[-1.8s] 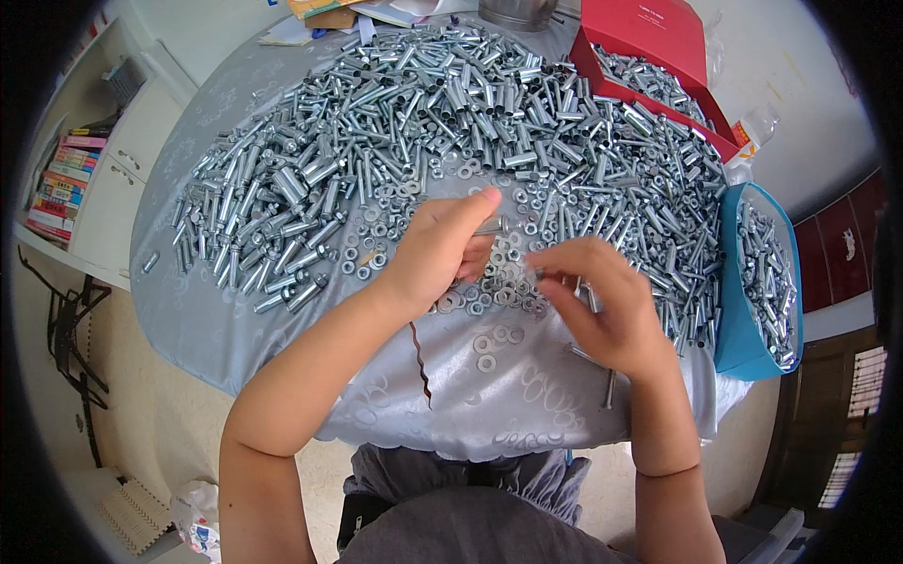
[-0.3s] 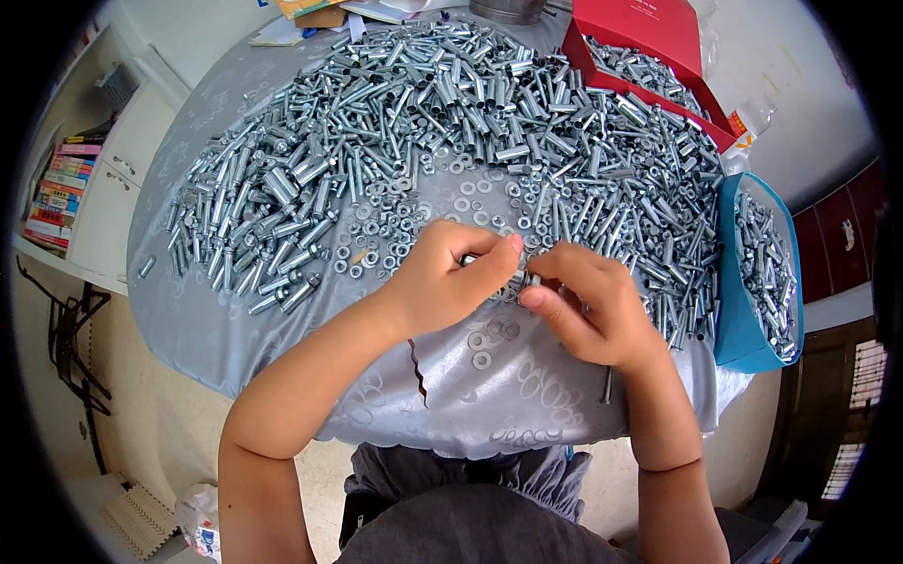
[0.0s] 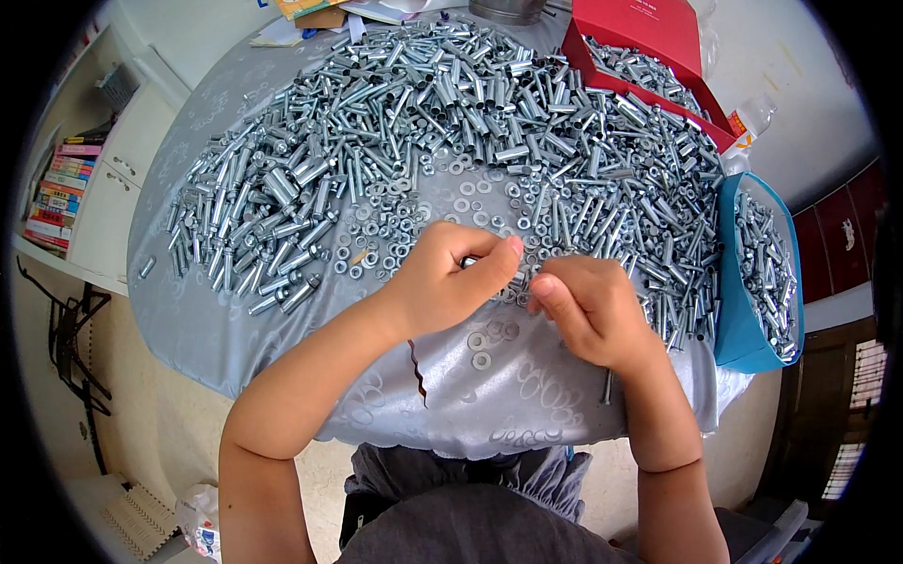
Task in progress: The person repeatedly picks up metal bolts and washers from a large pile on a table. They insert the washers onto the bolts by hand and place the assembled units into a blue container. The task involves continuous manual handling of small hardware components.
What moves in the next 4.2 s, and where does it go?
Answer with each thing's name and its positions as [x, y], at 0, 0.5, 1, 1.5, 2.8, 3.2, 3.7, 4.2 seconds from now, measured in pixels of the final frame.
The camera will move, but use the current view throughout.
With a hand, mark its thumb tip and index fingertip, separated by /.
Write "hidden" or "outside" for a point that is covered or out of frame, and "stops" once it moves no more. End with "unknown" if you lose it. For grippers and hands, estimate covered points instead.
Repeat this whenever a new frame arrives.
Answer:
silver bolt with sleeve: [498, 269] [501, 267] [511, 264] [516, 264] hidden hidden hidden hidden
left hand: [518, 252]/[501, 281] [521, 251]/[513, 271] [529, 249]/[523, 268] [538, 260]/[526, 273] [227, 132]/[246, 132] [383, 125]/[372, 128] [422, 195]/[397, 189] [409, 176]/[397, 172]
right hand: [526, 307]/[534, 278] [522, 297]/[530, 275] [529, 285]/[541, 274] [535, 276]/[545, 281] [525, 276]/[529, 273] [526, 276]/[534, 273] [629, 193]/[627, 196] [630, 204]/[633, 190]

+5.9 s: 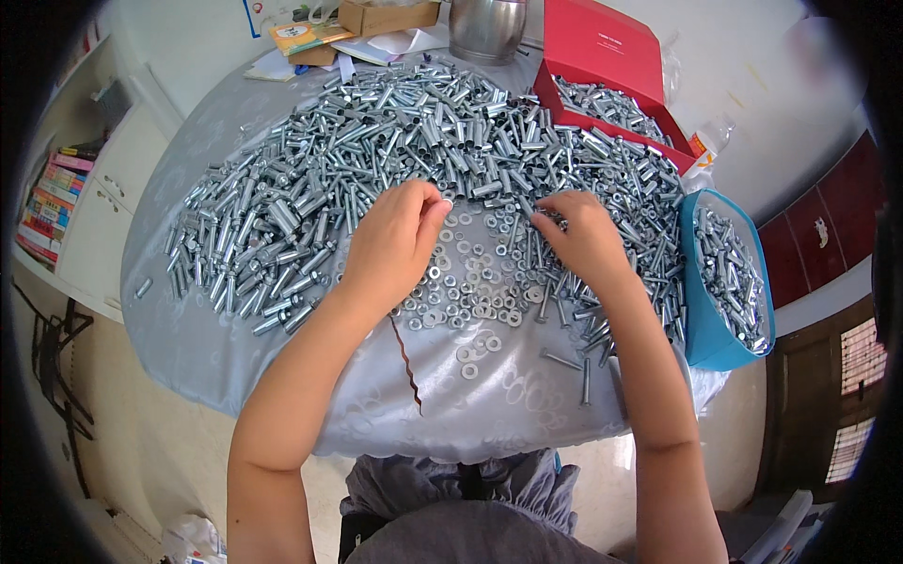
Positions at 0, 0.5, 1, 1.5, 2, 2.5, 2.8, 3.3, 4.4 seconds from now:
long silver bolt: [443, 200] [454, 206] [482, 224] [476, 234] [490, 259] [496, 268] [475, 252] [468, 240] [492, 274]
metal sleeve tube: hidden hidden [532, 237] [519, 251] [512, 262] [512, 270] [482, 252] [472, 240] [498, 275]
left hand: [445, 209]/[434, 204] [456, 219]/[443, 210] [455, 215]/[456, 212] [462, 223]/[466, 224] [492, 260]/[492, 251] [499, 266]/[497, 280] [466, 229]/[457, 270] [457, 218]/[444, 259] [484, 247]/[465, 291]
right hand: [541, 217]/[548, 211] [542, 205]/[539, 195] [534, 245]/[538, 230] [534, 265]/[537, 244] [519, 276]/[520, 253] [518, 282]/[515, 261] [535, 278]/[535, 265] [546, 302]/[550, 287] [528, 288]/[533, 275]

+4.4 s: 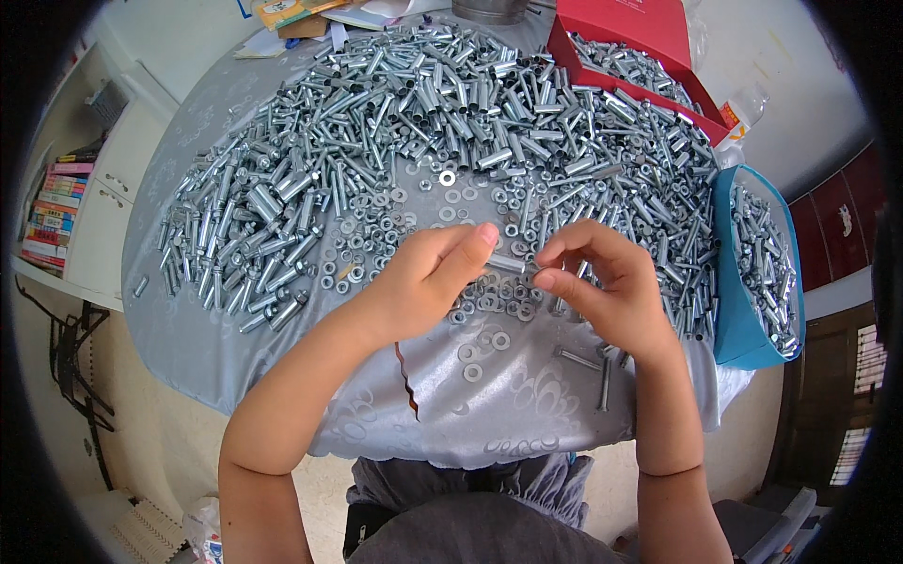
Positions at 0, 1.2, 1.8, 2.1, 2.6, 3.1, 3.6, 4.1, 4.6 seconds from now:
long silver bolt: [498, 262] [460, 208] [466, 214] [475, 223] [486, 232] [491, 242] [490, 243] [504, 264] [461, 207]
metal sleeve tube: [505, 264] [465, 207] [473, 214] [482, 222] [492, 231] [497, 241] [496, 244] [509, 265] [466, 205]
flat metal washer: [535, 269] [488, 204] [496, 213] [504, 222] [513, 233] [518, 243] [516, 248] [529, 270] [489, 202]
small lock washer: hidden hidden [484, 280] [512, 252] [531, 238] [533, 243] [527, 251] [534, 273] [493, 202]
left hand: [487, 230]/[466, 282] [447, 174]/[429, 235] [457, 181]/[437, 241] [464, 190]/[447, 250] [473, 197]/[450, 258] [481, 203]/[457, 264] [481, 206]/[462, 263] [498, 220]/[474, 286] [448, 171]/[433, 236]
right hand: [541, 280]/[547, 264] [509, 291]/[495, 274] [500, 292]/[495, 279] [522, 262]/[522, 249] [538, 253]/[536, 238] [540, 253]/[538, 237] [529, 263]/[536, 247] [514, 293]/[540, 261] [485, 335]/[470, 306]

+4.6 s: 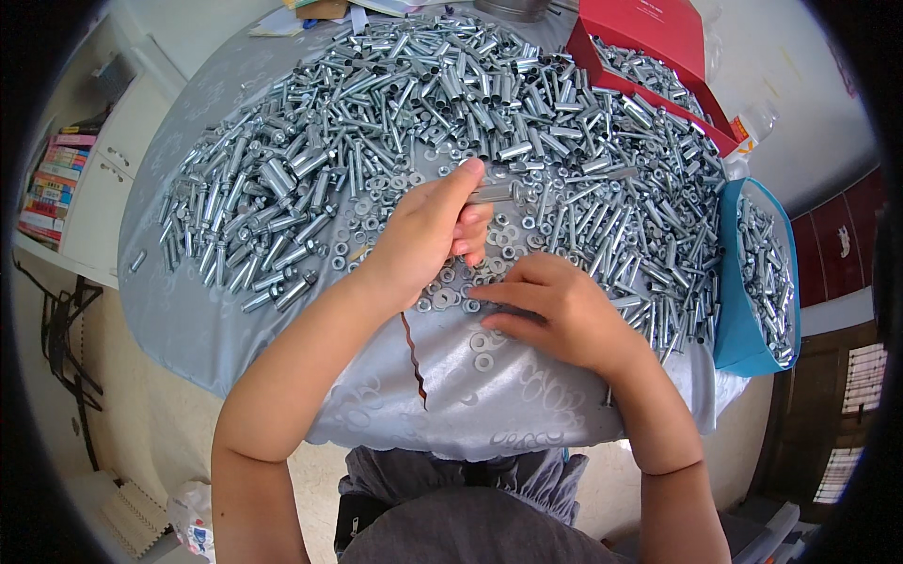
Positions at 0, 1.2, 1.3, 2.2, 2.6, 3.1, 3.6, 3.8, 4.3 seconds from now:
long silver bolt: [485, 195] [520, 239] [523, 242] [527, 251] [527, 252] [529, 257] [532, 259] [532, 261] hidden
metal sleeve tube: [491, 193] [527, 240] [530, 243] [534, 252] [534, 255] [535, 260] [538, 262] [538, 263] hidden
flat metal washer: [514, 192] [547, 245] [548, 249] [552, 256] [551, 260] [552, 268] [555, 268] hidden hidden
small hex nut: [473, 306] [557, 245] [556, 252] [559, 259] [558, 263] [558, 272] [562, 269] hidden hidden
left hand: [475, 158]/[456, 221] [512, 211]/[486, 259] [514, 214]/[490, 256] [524, 222]/[495, 264] [525, 224]/[498, 267] [528, 229]/[498, 270] [530, 231]/[497, 273] [534, 238]/[505, 274] [446, 147]/[447, 216]
right hand: [497, 326]/[485, 295] [550, 253]/[553, 251] [551, 256]/[550, 260] [542, 280]/[552, 266] [548, 271]/[549, 257] [541, 285]/[550, 263] [541, 289]/[555, 279] [544, 277]/[556, 276] [563, 255]/[551, 287]

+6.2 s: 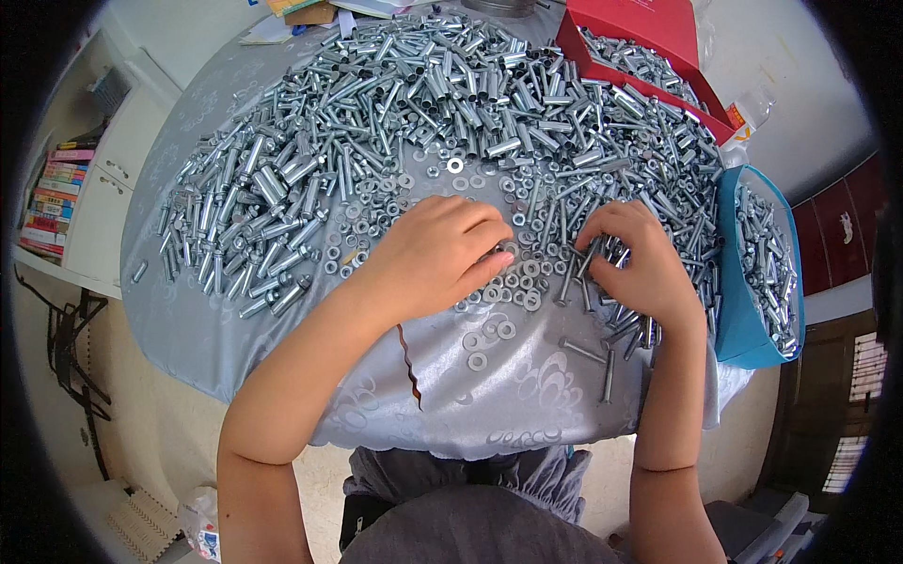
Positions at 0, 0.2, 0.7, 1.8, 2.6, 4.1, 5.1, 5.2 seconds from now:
metal sleeve tube: [504, 248] [504, 249] [505, 252] hidden hidden [552, 272] [523, 223] [528, 229]
long silver bolt: hidden hidden hidden hidden [620, 305] [601, 224] [520, 218] [525, 225]
left hand: [505, 262]/[502, 238] [505, 263]/[501, 241] [505, 268]/[500, 248] [511, 267]/[507, 251] [524, 272]/[521, 259] [531, 299]/[536, 271] [529, 251]/[521, 218] [529, 256]/[524, 219]
right hand: [606, 261]/[594, 245] [600, 267]/[590, 254] [569, 254]/[577, 252] [665, 183]/[645, 208] [623, 313]/[621, 297] [622, 219]/[607, 202] [530, 273]/[533, 240] [532, 268]/[534, 252]

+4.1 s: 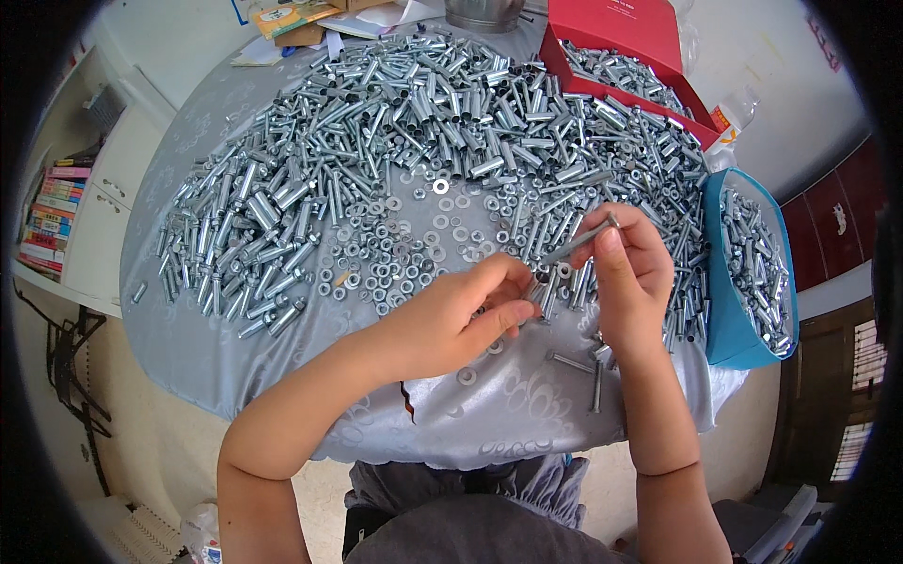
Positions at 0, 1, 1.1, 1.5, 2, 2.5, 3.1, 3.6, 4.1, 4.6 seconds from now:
metal sleeve tube: [536, 288] [505, 242] [510, 248] [500, 273] [467, 245] [465, 238] [499, 270] [499, 272] [502, 290] [472, 254]
long silver bolt: [580, 240] [502, 238] [507, 244] [496, 275] [470, 245] [468, 238] [502, 270] [502, 272] [506, 291] [474, 255]
flat metal washer: hidden hidden hidden [476, 345] [476, 345] [476, 345] [527, 272] [523, 272] [530, 293] [514, 285]
left hand: [516, 314]/[521, 286] [511, 269]/[503, 237] [512, 274]/[506, 238] [516, 282]/[507, 275] [449, 214]/[438, 277] [444, 206]/[431, 274] [491, 241]/[455, 292] [489, 245]/[462, 302] [499, 254]/[472, 314] unknown
right hand: [600, 235]/[586, 218] [514, 289]/[516, 257] [516, 285]/[518, 269] [534, 278]/[531, 288] [521, 295]/[521, 275] [511, 353]/[495, 333] [530, 278]/[538, 266] [525, 279]/[530, 257] [539, 292]/[526, 290] [514, 296]/[522, 278]

